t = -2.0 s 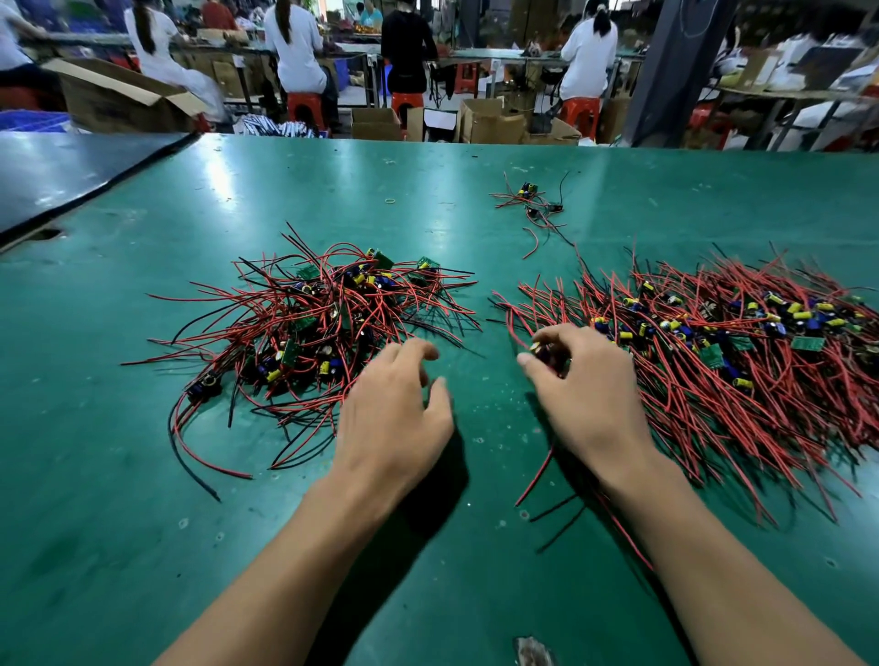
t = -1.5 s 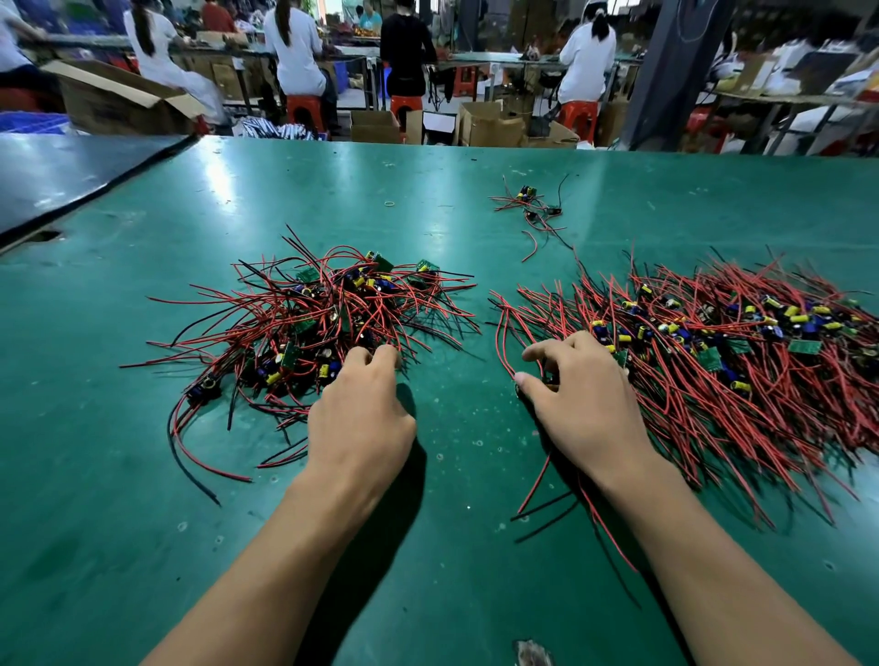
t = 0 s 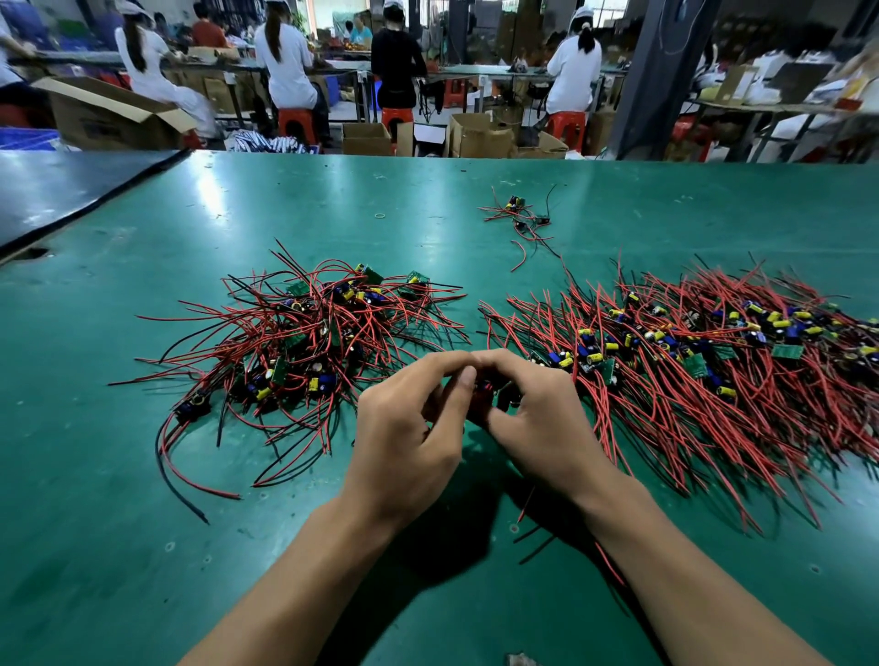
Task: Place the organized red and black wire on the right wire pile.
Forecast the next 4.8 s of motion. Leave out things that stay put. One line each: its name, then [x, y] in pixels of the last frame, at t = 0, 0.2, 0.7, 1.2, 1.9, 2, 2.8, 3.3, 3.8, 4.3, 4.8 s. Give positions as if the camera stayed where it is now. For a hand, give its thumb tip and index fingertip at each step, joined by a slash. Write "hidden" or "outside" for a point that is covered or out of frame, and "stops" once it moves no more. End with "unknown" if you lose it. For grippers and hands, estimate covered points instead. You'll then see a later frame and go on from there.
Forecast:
red and black wire with small circuit board: [485, 389] [510, 365] [533, 365] [489, 386] [505, 408] [503, 413] [475, 451] [464, 448] [480, 460] [475, 457] [477, 470]
left hand: [466, 371]/[474, 358] [429, 349]/[440, 339] [365, 336]/[405, 348] [468, 360]/[491, 367] [505, 442]/[513, 406] [508, 444]/[514, 403] [491, 419]/[493, 422] [481, 417]/[480, 430] [499, 428]/[492, 436] [489, 423]/[489, 431] [504, 443]/[493, 447]
right hand: [461, 400]/[457, 363] [473, 366]/[486, 352] [532, 317]/[502, 329] [481, 339]/[442, 357] [511, 328]/[487, 362] [507, 330]/[488, 366] [483, 348]/[470, 380] [458, 386]/[451, 398] [519, 329]/[499, 362] [501, 333]/[479, 375] [518, 325]/[502, 361]

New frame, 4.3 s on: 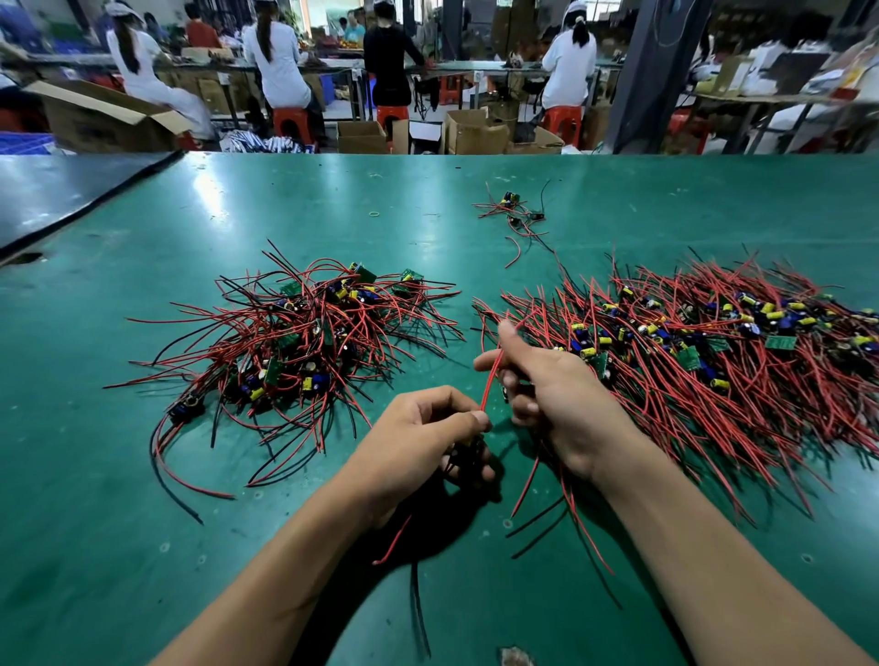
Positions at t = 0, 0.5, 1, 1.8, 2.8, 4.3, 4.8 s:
red and black wire with small circuit board: [468, 453] [470, 466] [467, 468] [429, 365] [456, 388] [469, 445] [454, 446]
left hand: [481, 419]/[482, 427] [496, 439]/[486, 443] [495, 446]/[494, 451] [425, 350]/[421, 343] [454, 357]/[470, 375] [487, 414]/[500, 415] [478, 397]/[490, 407]
right hand: [493, 329]/[471, 372] [510, 321]/[495, 357] [529, 324]/[546, 354] [421, 429]/[452, 422] [471, 358]/[484, 392] [482, 346]/[491, 352] [466, 354]/[466, 375]

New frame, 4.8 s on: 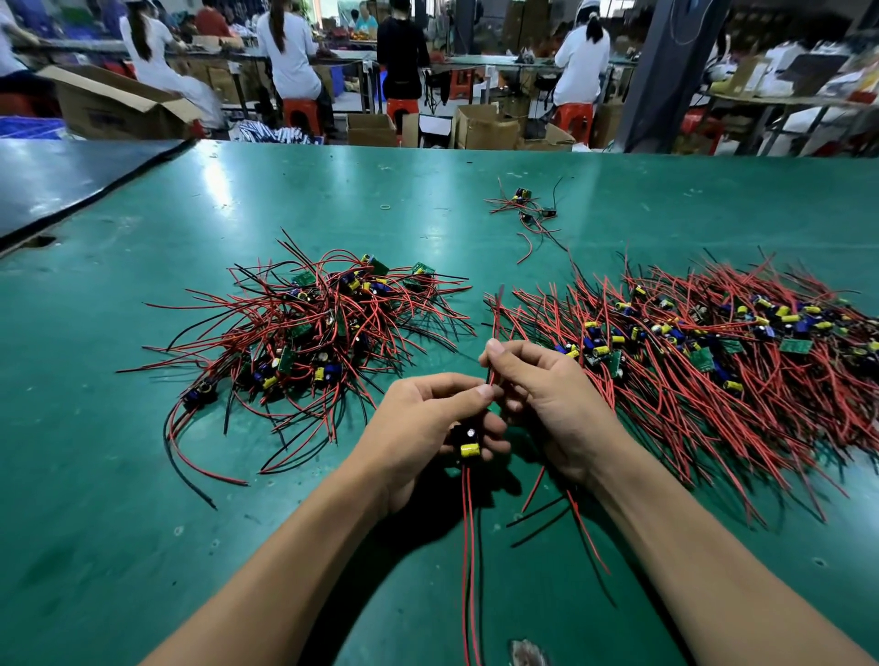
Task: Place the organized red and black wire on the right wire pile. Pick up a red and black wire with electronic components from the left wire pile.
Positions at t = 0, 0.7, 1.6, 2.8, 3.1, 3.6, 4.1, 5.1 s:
red and black wire with small circuit board: [468, 439] [474, 451] [466, 461] [548, 366] [516, 392] [514, 395] hidden hidden
red and black wire with small circuit board: hidden hidden hidden hidden [364, 344] [371, 353] [470, 379] [468, 383]
left hand: [493, 391]/[505, 402] [504, 402]/[514, 418] [506, 416]/[512, 431] [403, 360]/[381, 326] [391, 356]/[347, 316] [381, 366]/[369, 339] [471, 375]/[467, 372] [471, 361]/[481, 368]
right hand: [483, 348]/[481, 368] [513, 321]/[506, 350] [540, 315]/[548, 343] [509, 364]/[522, 345] [476, 384]/[484, 386] [477, 388]/[486, 395] [488, 354]/[478, 363] [471, 369]/[470, 367]

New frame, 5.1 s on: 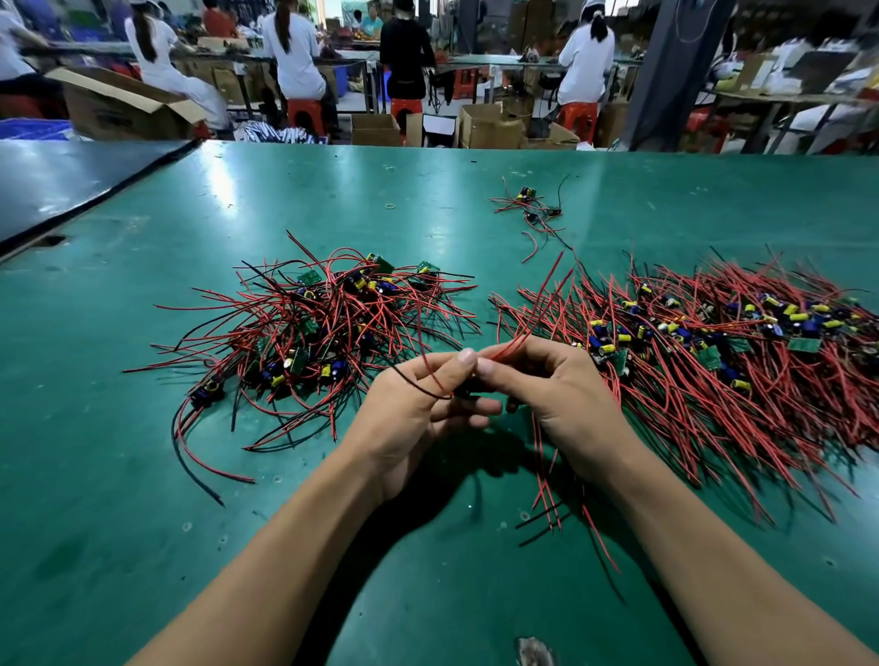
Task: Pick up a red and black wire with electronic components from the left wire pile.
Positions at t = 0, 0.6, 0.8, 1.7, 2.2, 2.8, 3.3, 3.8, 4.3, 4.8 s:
red and black wire with small circuit board: [474, 380] [481, 426] [477, 438] [473, 442] [472, 432] [456, 437] [437, 360] [474, 343] [472, 392] [498, 444]
left hand: [477, 358]/[487, 366] [493, 393]/[499, 403] [496, 403]/[501, 417] [496, 406]/[501, 415] [498, 409]/[500, 420] [496, 425]/[498, 430] [429, 332]/[427, 334] [451, 359]/[453, 332] [483, 364]/[491, 391] [509, 428]/[516, 416]
right hand: [477, 367]/[476, 365] [477, 362]/[487, 372] [475, 367]/[465, 381] [523, 320]/[487, 361] [524, 324]/[505, 354] [555, 310]/[533, 346] [448, 424]/[473, 411] [491, 334]/[497, 376] [482, 358]/[507, 395] [508, 326]/[494, 369]

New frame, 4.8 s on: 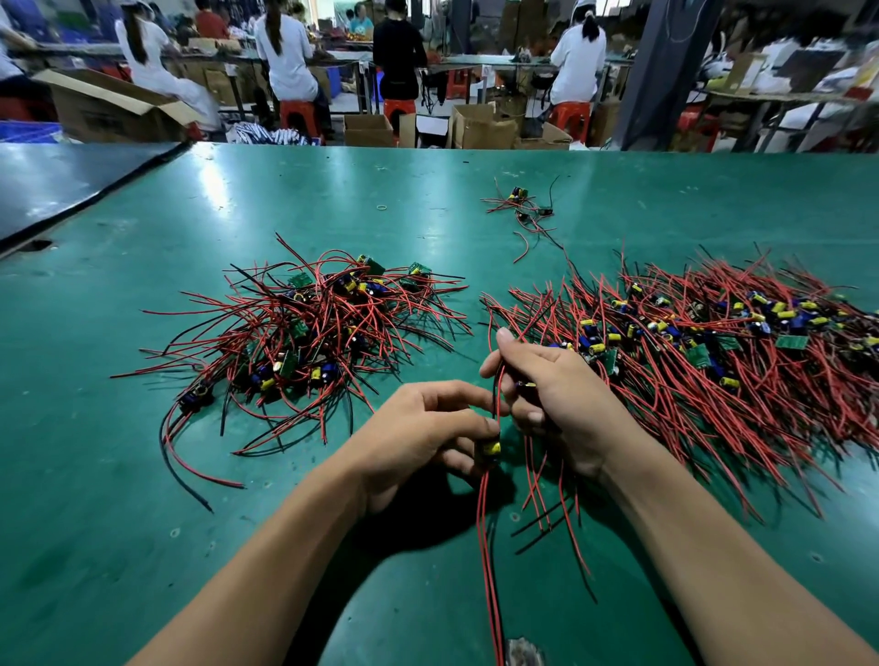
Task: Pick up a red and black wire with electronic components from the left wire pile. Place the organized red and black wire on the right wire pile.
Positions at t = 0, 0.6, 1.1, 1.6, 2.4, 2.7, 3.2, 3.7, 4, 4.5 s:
red and black wire with small circuit board: [488, 445] [464, 446] [466, 461] [453, 455] [447, 455] [442, 444] [443, 446] [446, 384] [541, 369] [534, 375]
left hand: [499, 429]/[506, 417] [492, 407]/[487, 415] [499, 426]/[494, 424] [494, 411]/[499, 427] [494, 418]/[497, 425] [481, 399]/[490, 411] [492, 408]/[498, 419] [436, 351]/[457, 375] [400, 361]/[392, 362] [358, 376]/[352, 365]
right hand: [496, 327]/[483, 371] [473, 348]/[455, 389] [522, 319]/[492, 367] [474, 357]/[451, 394] [536, 312]/[523, 360] [499, 329]/[473, 367] [533, 312]/[511, 365] [440, 383]/[456, 370] [501, 364]/[520, 332] [455, 398]/[469, 382]

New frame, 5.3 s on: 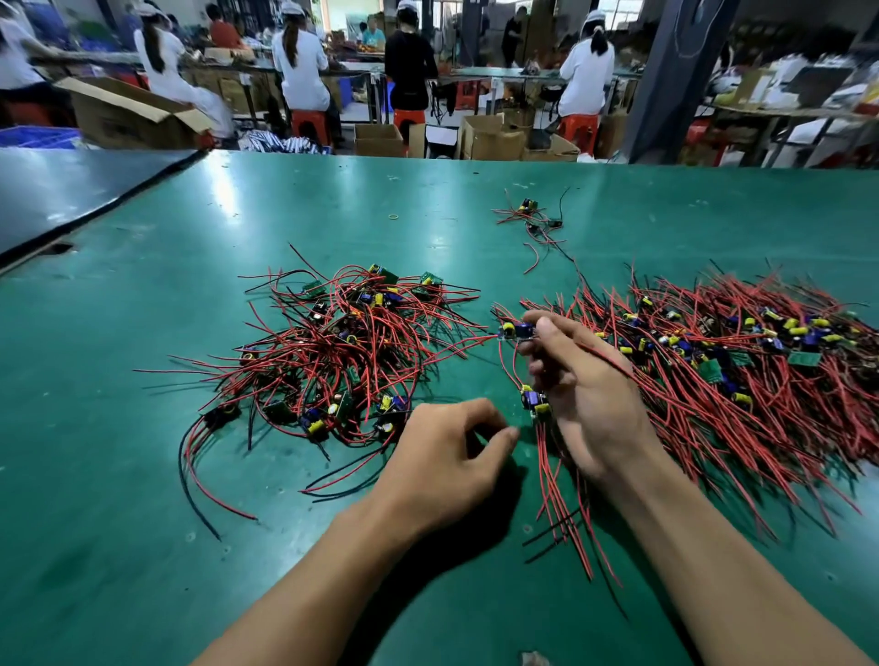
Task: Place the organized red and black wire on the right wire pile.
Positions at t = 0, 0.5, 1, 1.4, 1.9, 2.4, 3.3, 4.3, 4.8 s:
red and black wire with small circuit board: [516, 330] [520, 392] [492, 420] [485, 436] [487, 468] [490, 453] [546, 356] [484, 455] [488, 467]
left hand: [510, 418]/[507, 429] [514, 377]/[503, 384] [496, 398]/[491, 402] [488, 417]/[498, 432] [516, 446]/[516, 458] [513, 416]/[515, 429] [490, 381]/[504, 352] [508, 432]/[482, 435] [523, 442]/[498, 451]
right hand: [534, 332]/[518, 325] [506, 371]/[509, 370] [488, 378]/[483, 381] [471, 387]/[464, 395] [518, 343]/[519, 377] [553, 320]/[522, 359] [551, 326]/[562, 362] [488, 366]/[508, 396] [546, 322]/[555, 365]

